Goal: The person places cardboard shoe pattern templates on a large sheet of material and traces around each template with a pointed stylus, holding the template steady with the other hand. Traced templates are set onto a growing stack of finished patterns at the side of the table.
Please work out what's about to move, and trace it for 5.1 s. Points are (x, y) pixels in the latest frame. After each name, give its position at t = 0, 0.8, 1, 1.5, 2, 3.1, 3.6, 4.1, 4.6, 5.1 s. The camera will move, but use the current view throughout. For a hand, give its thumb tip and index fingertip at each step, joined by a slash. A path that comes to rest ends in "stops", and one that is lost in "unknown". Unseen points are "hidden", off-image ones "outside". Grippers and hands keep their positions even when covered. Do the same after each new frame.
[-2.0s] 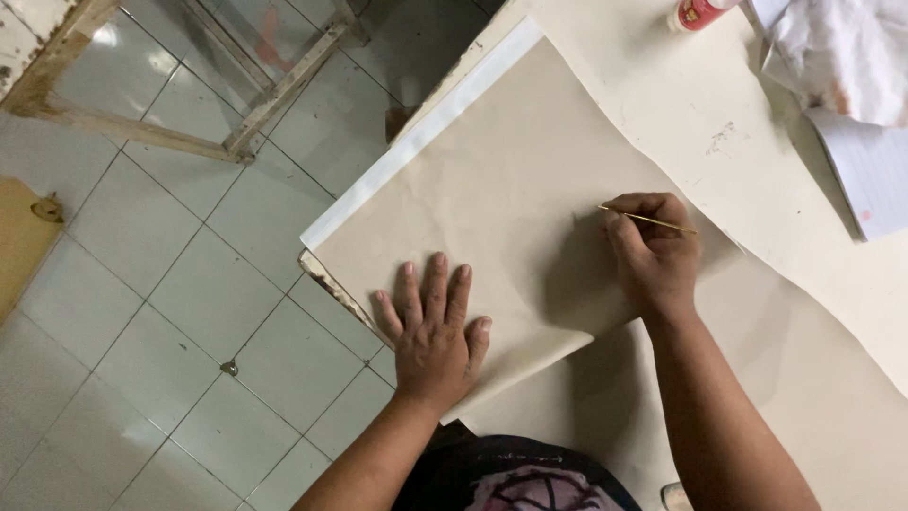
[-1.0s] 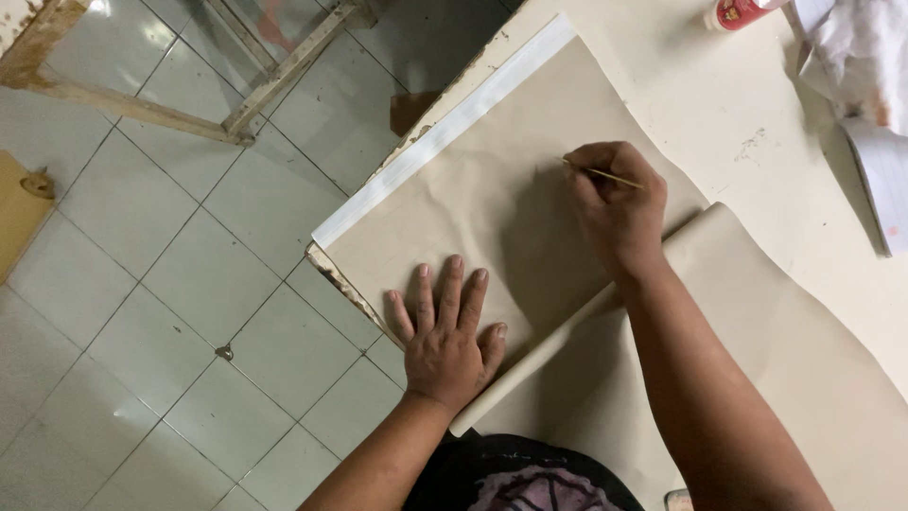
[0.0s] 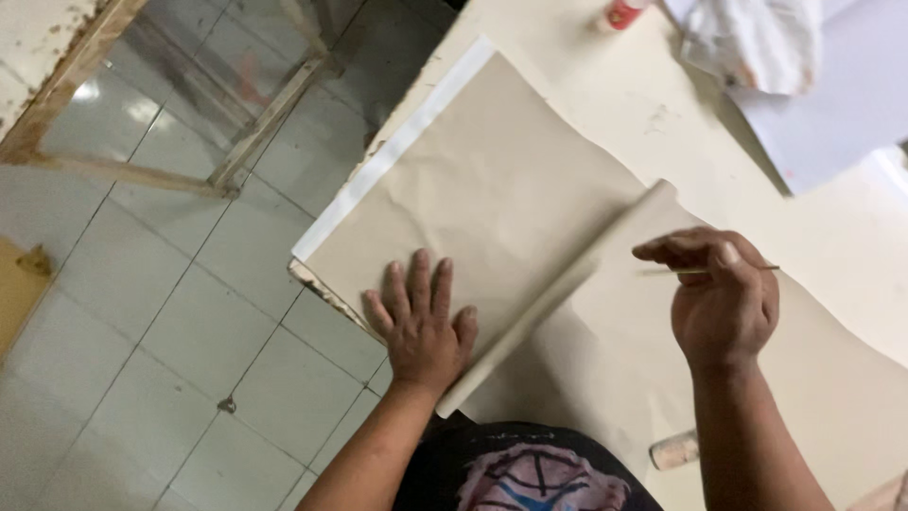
thin gold stylus: (709, 270) (714, 426) (715, 457) outside hidden hidden hidden hidden hidden hidden
large beige sheet of material: (624, 312) (696, 386) stops
left hand: (471, 304)/(445, 252) (535, 341)/(548, 283) (571, 391)/(607, 346) (528, 327)/(561, 280) (631, 429)/(632, 372) (646, 411)/(646, 362) outside/(743, 473) outside/(735, 471) stops
right hand: (718, 248)/(674, 243) (687, 488)/(746, 482) (687, 489)/(751, 485) (692, 507)/(722, 491) outside outside outside outside outside outside

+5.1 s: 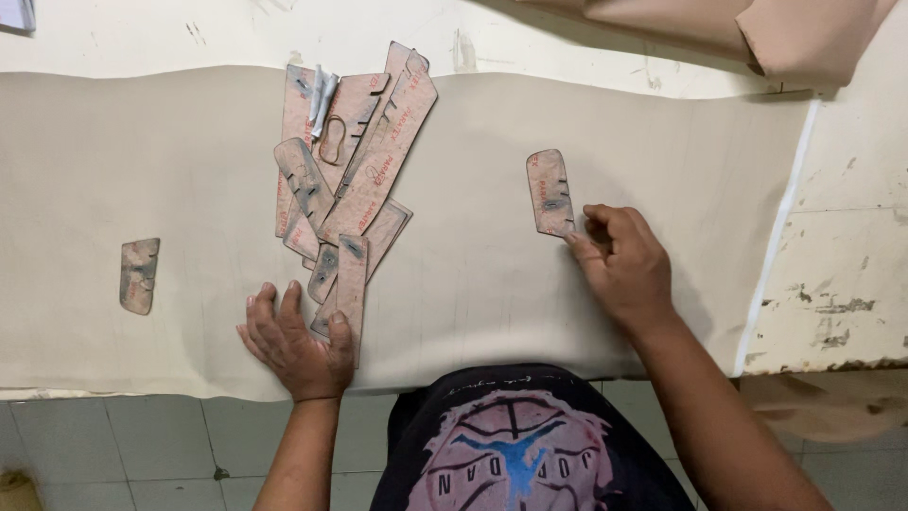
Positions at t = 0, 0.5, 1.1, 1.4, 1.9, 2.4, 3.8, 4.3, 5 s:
small notched cardboard template with dark smudges: (550, 193) (530, 255) (522, 219) (451, 249) (377, 256) stops
small notched cardboard template with slanted end: (304, 180) (304, 180) (304, 180) (304, 180) (304, 180) (297, 170) (548, 224) stops
left hand: (342, 307)/(293, 276) (344, 308)/(299, 277) (350, 311)/(302, 278) (367, 312)/(328, 283) (346, 283)/(325, 261) (334, 181)/(273, 154) (526, 247)/(535, 191) (529, 254)/(541, 191) (526, 254)/(536, 198)
right hand: (574, 235)/(591, 213) (564, 249)/(571, 258) (553, 242)/(564, 240) (486, 256)/(492, 248) (434, 272)/(428, 262) (492, 278)/(489, 270) (585, 245)/(577, 224) (573, 262)/(572, 228) (559, 271)/(567, 235)

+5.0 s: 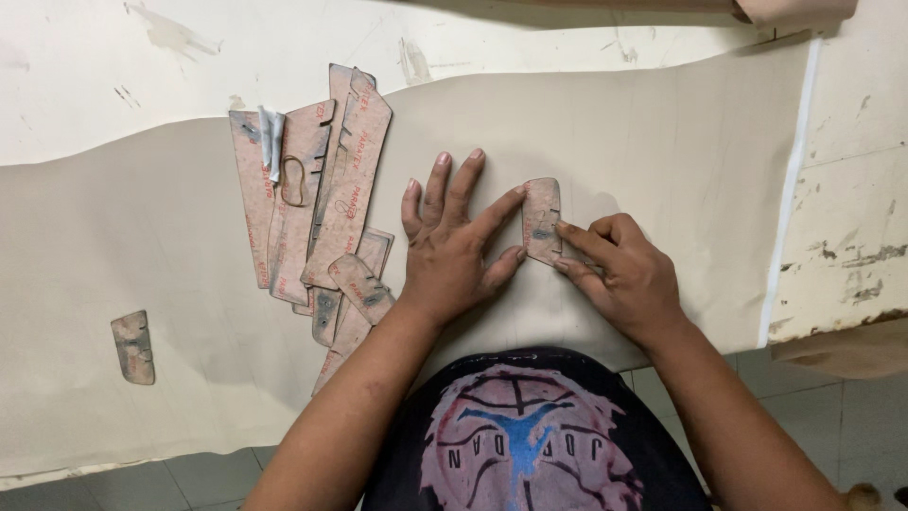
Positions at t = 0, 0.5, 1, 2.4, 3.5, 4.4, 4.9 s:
small notched cardboard template with slanted end: (542, 221) (542, 223) (542, 226) (543, 228) (539, 132) stops
left hand: (521, 253)/(522, 193) (523, 257)/(523, 194) (523, 260)/(523, 198) (524, 261)/(523, 190) (517, 228)/(510, 178) (517, 185)/(519, 131) (519, 184)/(515, 127)
right hand: (559, 265)/(561, 226) (565, 261)/(562, 228) (570, 260)/(564, 231) (546, 220)/(556, 182) (561, 185)/(558, 171) (567, 162)/(567, 132) (540, 171)/(567, 134)

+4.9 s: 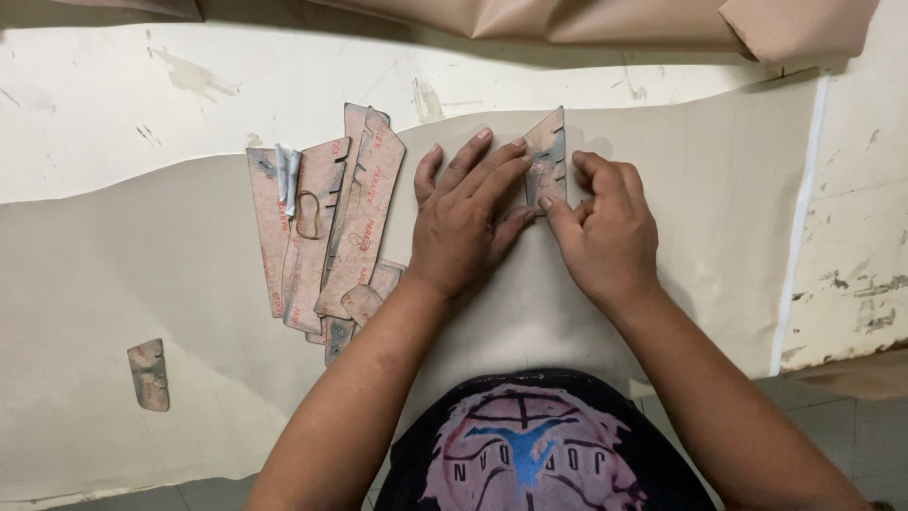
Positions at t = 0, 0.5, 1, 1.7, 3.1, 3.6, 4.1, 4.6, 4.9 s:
thin gold stylus: hidden hidden hidden hidden hidden hidden hidden (601, 116) (560, 118)
small notched cardboard template with slanted end: (548, 162) (578, 161) (560, 233) (550, 168) (545, 167) (547, 166) (546, 166) (546, 155) (549, 164)
left hand: (529, 214)/(525, 160) (529, 210)/(525, 157) (518, 197)/(522, 174) (531, 224)/(529, 169) (525, 216)/(528, 162) (528, 217)/(529, 163) (531, 216)/(536, 181) (534, 215)/(549, 177) (534, 215)/(550, 176)
right hand: (550, 200)/(576, 165) (577, 187)/(585, 167) (580, 223)/(567, 210) (583, 184)/(583, 172) (574, 210)/(566, 177) (570, 211)/(567, 177) (572, 212)/(569, 177) (597, 116)/(593, 113) (551, 117)/(555, 115)

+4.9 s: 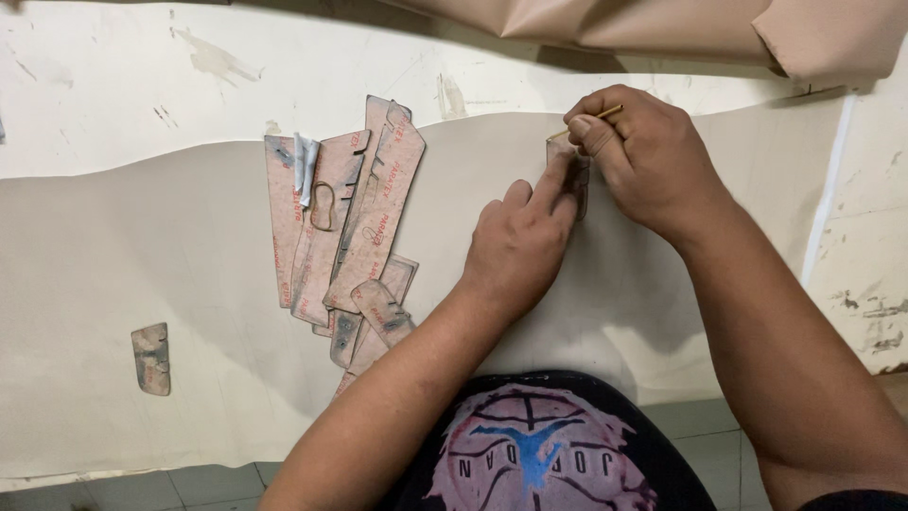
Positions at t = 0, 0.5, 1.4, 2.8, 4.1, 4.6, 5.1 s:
thin gold stylus: (586, 122) (598, 129) (617, 143) (613, 188) (601, 210) (615, 182) (629, 154)
left hand: (552, 218)/(570, 179) (555, 215)/(565, 191) (539, 213)/(570, 173) (549, 205)/(550, 196) (544, 219)/(553, 182) (576, 262)/(569, 207) (546, 219)/(553, 200)
right hand: (578, 120)/(581, 119) (576, 130)/(585, 125) (603, 145)/(615, 144) (599, 190)/(609, 187) (582, 207)/(589, 207) (556, 189)/(565, 185) (617, 148)/(619, 149)

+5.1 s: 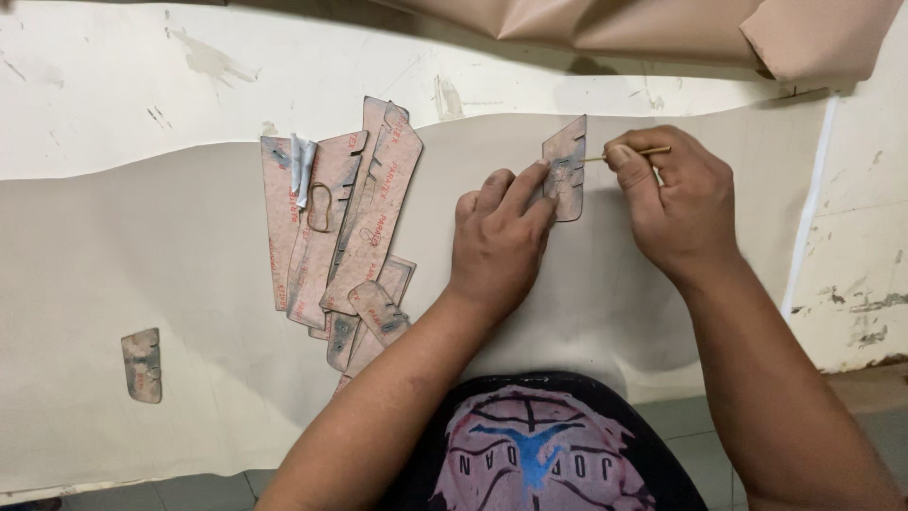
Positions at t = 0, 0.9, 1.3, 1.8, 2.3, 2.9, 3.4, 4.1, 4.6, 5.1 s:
thin gold stylus: (624, 155) (602, 155) (603, 197) (605, 243) (606, 285) hidden hidden hidden (607, 312) (605, 324)
small notched cardboard template with slanted end: (565, 169) (562, 174) (599, 166) (560, 263) (559, 258) (558, 248) (561, 266) (558, 257) (558, 265) (557, 269)
left hand: (543, 219)/(550, 200) (548, 227)/(541, 195) (525, 208)/(525, 179) (536, 274)/(531, 234) (534, 263)/(536, 225) (513, 252)/(543, 241) (527, 257)/(560, 245) (533, 277)/(540, 252) (529, 287)/(535, 261) (536, 291)/(539, 260)
right hand: (613, 149)/(614, 150) (572, 175)/(581, 126) (616, 195)/(644, 187) (573, 300)/(580, 284) (576, 283)/(578, 245) (577, 275)/(579, 239) (581, 272)/(582, 236) (575, 288)/(581, 251) (575, 296)/(579, 260) (575, 301)/(579, 264)

